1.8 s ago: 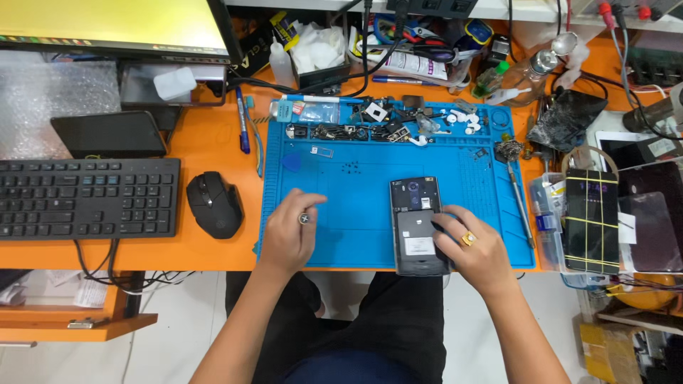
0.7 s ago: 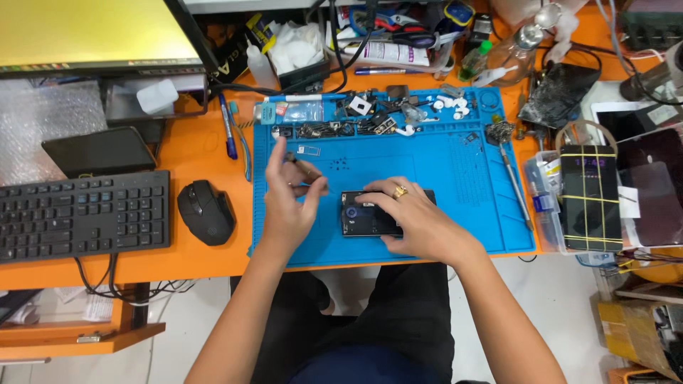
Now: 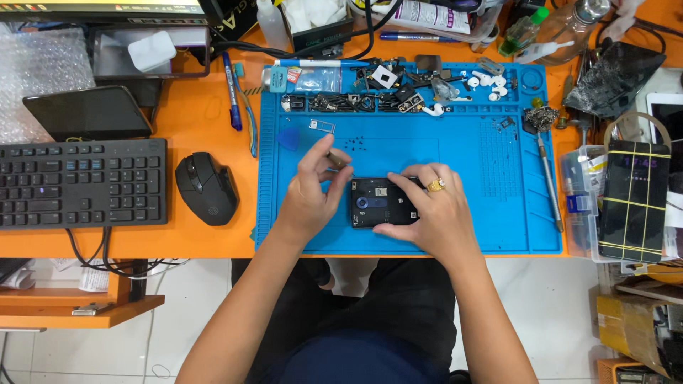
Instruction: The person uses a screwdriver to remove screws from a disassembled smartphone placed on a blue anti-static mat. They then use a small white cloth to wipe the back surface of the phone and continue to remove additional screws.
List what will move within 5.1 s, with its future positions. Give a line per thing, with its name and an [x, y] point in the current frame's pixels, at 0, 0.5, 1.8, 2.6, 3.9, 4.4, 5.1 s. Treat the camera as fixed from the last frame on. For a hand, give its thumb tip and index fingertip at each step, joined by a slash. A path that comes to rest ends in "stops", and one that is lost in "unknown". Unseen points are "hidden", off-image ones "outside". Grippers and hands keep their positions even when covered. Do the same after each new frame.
gold precision screwdriver: [337, 162] [327, 114] [349, 165] [349, 165] hidden hidden hidden
left hand: [347, 169]/[329, 135] [336, 121]/[311, 83] [356, 169]/[323, 129] [355, 170]/[325, 131] [364, 174]/[380, 163] [371, 172]/[383, 165] [365, 176]/[376, 157]
right hand: [378, 226]/[391, 180] [400, 194]/[408, 179] [382, 184]/[383, 186] stops

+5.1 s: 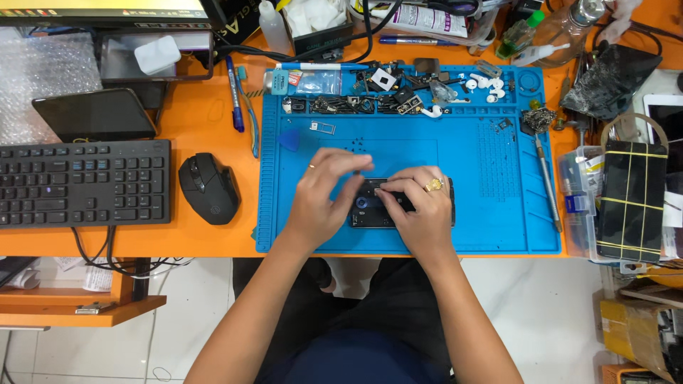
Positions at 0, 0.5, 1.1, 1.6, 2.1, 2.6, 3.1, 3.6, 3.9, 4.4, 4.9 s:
gold precision screwdriver: hidden [349, 165] [353, 170] [359, 178] hidden hidden hidden hidden hidden [322, 131] [350, 166]
left hand: [363, 175]/[373, 155] [362, 174]/[330, 136] [367, 178]/[335, 142] [366, 186]/[358, 160] [379, 194]/[385, 183] [380, 182]/[398, 175] [385, 192]/[398, 177] [381, 194]/[395, 172] [376, 191]/[387, 168] [325, 136]/[305, 102] [357, 168]/[325, 139]
right hand: [382, 185]/[383, 188] [380, 187]/[379, 190] [379, 189]/[377, 189] [415, 182]/[396, 163] [403, 182]/[386, 167] [403, 185]/[384, 172] [404, 185]/[385, 172] [402, 187]/[386, 175] [404, 186]/[385, 175] [400, 184]/[383, 174] [381, 186]/[380, 176]

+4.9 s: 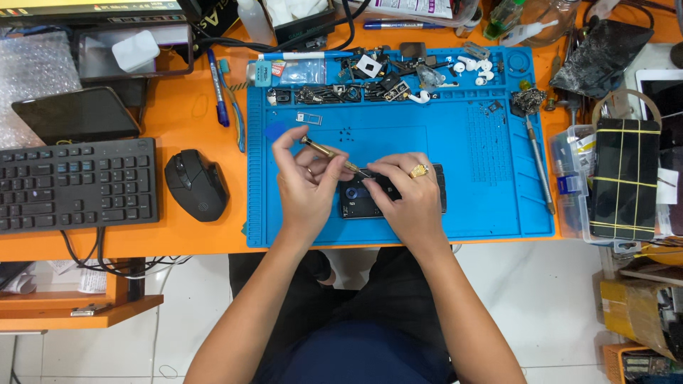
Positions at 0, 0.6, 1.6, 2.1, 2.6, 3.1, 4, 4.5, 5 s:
gold precision screwdriver: [335, 157] [333, 159] [338, 162] [335, 156] hidden hidden hidden hidden [331, 114]
left hand: [342, 158]/[308, 130] [340, 160]/[307, 132] [344, 164]/[316, 139] [345, 162]/[327, 139] [356, 168]/[358, 149] [356, 155]/[365, 146] [351, 158]/[359, 143] [350, 162]/[346, 134] [335, 122]/[315, 89]
right hand: [368, 175]/[367, 165] [369, 177]/[368, 176] [368, 178]/[366, 176] [385, 174]/[366, 165] [380, 178]/[363, 172] [378, 178]/[362, 175] [378, 178]/[362, 175] [378, 178]/[362, 175] [380, 170]/[368, 167]

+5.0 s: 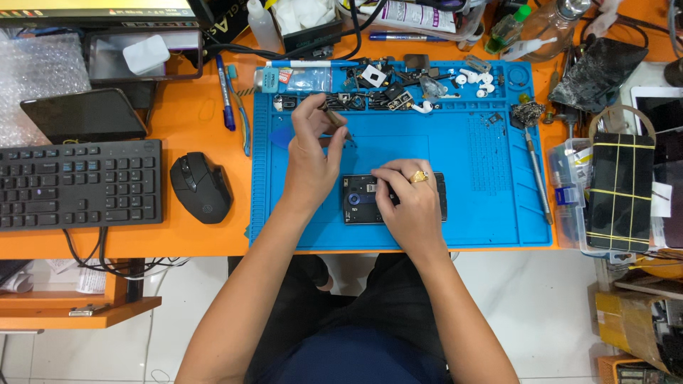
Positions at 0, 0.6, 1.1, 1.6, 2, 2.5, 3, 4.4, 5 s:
gold precision screwdriver: [336, 121] [340, 159] [343, 160] [345, 162] [339, 160] [364, 169] hidden hidden [335, 127]
left hand: [340, 129]/[322, 97] [346, 165]/[315, 136] [348, 164]/[318, 136] [350, 165]/[321, 136] [351, 169]/[321, 144] [372, 176]/[358, 154] [387, 170]/[390, 160] [388, 176]/[399, 153] [337, 134]/[323, 107]
right hand: [383, 177]/[371, 174] [373, 181]/[374, 172] [373, 179]/[374, 180] [374, 180]/[375, 181] [411, 169]/[399, 156] [428, 172]/[412, 159] [411, 173]/[394, 156] [411, 174]/[394, 159] [397, 173]/[386, 156]

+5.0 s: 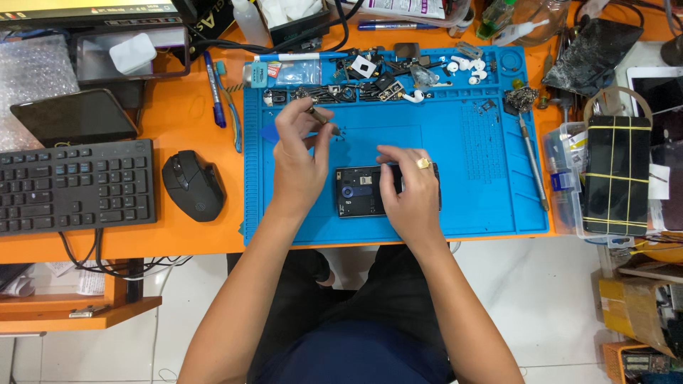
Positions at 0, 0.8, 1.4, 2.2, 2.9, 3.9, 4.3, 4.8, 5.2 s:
gold precision screwdriver: [323, 121] [332, 154] [330, 154] [319, 187] [332, 201] hidden hidden hidden [319, 109]
left hand: [326, 127]/[309, 100] [333, 155]/[301, 132] [330, 155]/[298, 135] [337, 187]/[311, 172] [342, 205]/[328, 194] [340, 202]/[340, 202] [349, 207]/[353, 202] [342, 207]/[349, 191] [319, 115]/[301, 83]
right hand: [389, 164]/[376, 148] [367, 173]/[368, 162] [368, 170]/[367, 170] [366, 178]/[359, 163] [366, 178]/[359, 166] stops

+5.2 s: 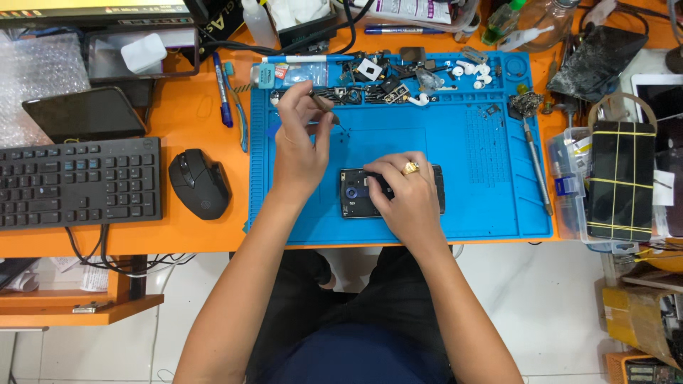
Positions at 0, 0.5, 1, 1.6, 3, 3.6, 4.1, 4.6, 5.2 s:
gold precision screwdriver: [326, 110] [325, 118] [332, 154] [338, 157] hidden hidden hidden hidden [334, 113]
left hand: [324, 115]/[308, 84] [328, 122]/[300, 91] [336, 157]/[303, 131] [341, 162]/[309, 136] [390, 204]/[405, 207] [392, 205]/[401, 203] [388, 208]/[395, 197] [388, 209]/[397, 197] [337, 117]/[323, 85]
right hand: [373, 176]/[364, 169] [372, 173]/[370, 160] [367, 176]/[368, 171] [366, 175]/[369, 173] [411, 170]/[389, 153] [411, 171]/[387, 154] [411, 170]/[388, 153] [412, 172]/[388, 154] [400, 169]/[380, 157]

